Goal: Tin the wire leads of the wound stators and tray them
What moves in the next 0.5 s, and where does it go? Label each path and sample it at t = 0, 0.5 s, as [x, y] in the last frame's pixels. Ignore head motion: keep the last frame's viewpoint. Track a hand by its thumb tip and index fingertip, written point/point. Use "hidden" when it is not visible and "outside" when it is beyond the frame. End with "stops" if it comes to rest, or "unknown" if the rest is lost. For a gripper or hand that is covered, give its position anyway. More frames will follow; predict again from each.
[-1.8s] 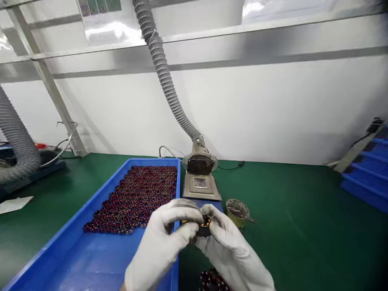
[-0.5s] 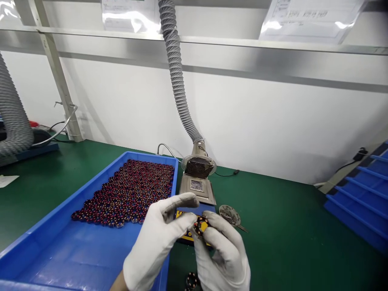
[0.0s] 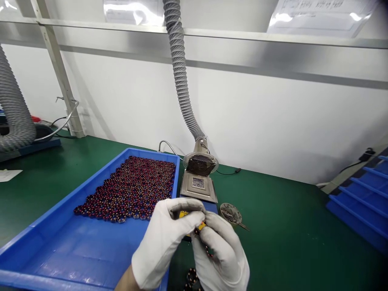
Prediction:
left hand: [206, 216]/[203, 207] [199, 211]/[199, 204]

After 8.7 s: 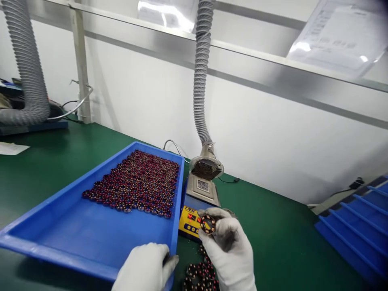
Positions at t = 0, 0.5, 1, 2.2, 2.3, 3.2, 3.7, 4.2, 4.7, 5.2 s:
black ring stator with copper windings: [208, 224] [175, 223] [133, 219] hidden hidden hidden hidden hidden hidden hidden
black ring stator with copper windings: hidden hidden hidden [207, 250] [229, 237] [255, 233] [247, 229] [241, 222] [235, 224] [232, 222]
left hand: [170, 255]/[164, 268] [173, 268]/[167, 281] [173, 272]/[175, 274] [187, 254]/[175, 262] [205, 235]/[194, 236] [249, 232]/[257, 229] [238, 230]/[246, 224] [234, 223]/[243, 213] [218, 200]/[220, 205] [219, 204]/[220, 207]
right hand: [203, 230]/[218, 240] [174, 233]/[183, 225] [132, 226]/[132, 217] [209, 249]/[206, 252] [218, 231]/[216, 235] [293, 231]/[282, 234] [259, 228]/[245, 213] [248, 222]/[238, 209] [246, 228]/[236, 214] [241, 227]/[236, 215]

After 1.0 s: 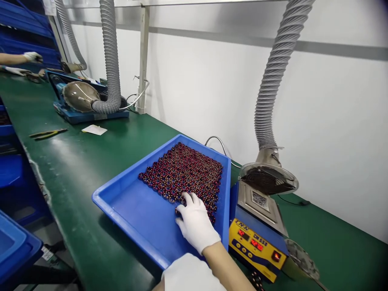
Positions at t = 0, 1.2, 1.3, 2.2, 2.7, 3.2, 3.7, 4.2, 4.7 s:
black ring stator with copper windings: hidden [268, 289] outside outside outside outside outside outside outside
left hand: outside outside/[233, 290] [294, 288]/[268, 276] outside outside outside [350, 257]/[353, 267] [357, 268]/[351, 269] outside/[363, 262]
right hand: [178, 220]/[178, 210] [271, 289]/[266, 290] [299, 279]/[291, 281] unknown

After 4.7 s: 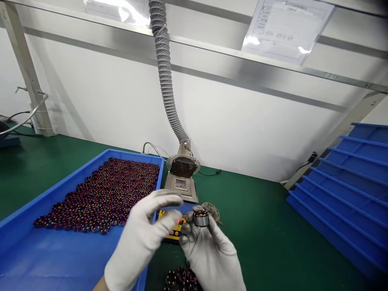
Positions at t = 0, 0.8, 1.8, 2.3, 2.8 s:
black ring stator with copper windings: [201, 218] [188, 235] [199, 221] [195, 230] [192, 230]
left hand: [186, 223]/[187, 200] [181, 211]/[180, 216] [177, 215]/[179, 215] [179, 204]/[178, 196] [184, 214]/[182, 200]
right hand: [207, 220]/[201, 211] [195, 231]/[190, 220] [198, 229]/[206, 221] [183, 236]/[197, 242] [187, 236]/[195, 242]

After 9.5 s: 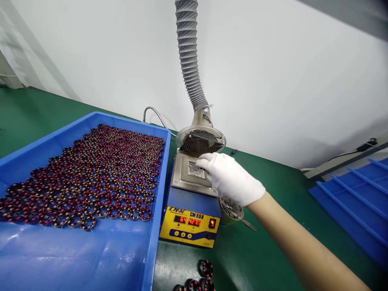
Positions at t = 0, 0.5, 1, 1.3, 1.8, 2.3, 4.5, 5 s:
black ring stator with copper windings: hidden [226, 150] [264, 265] hidden hidden hidden [212, 157] [230, 153]
right hand: [209, 167]/[202, 168] [222, 151]/[219, 141] [251, 273]/outside unknown

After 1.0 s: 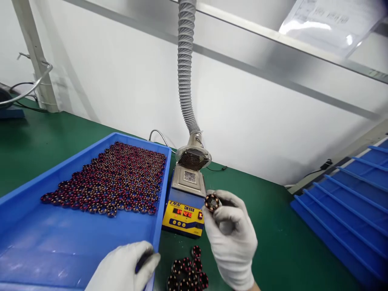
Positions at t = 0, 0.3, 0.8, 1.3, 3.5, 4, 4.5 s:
black ring stator with copper windings: [212, 203] [213, 249] [208, 276] [240, 273] [202, 169] [212, 165] [201, 188]
right hand: [208, 209]/[217, 220] [210, 255]/[220, 288] [216, 283]/outside [233, 286]/outside [194, 168]/[195, 168] [204, 161]/[205, 163] [196, 184]/[197, 185]

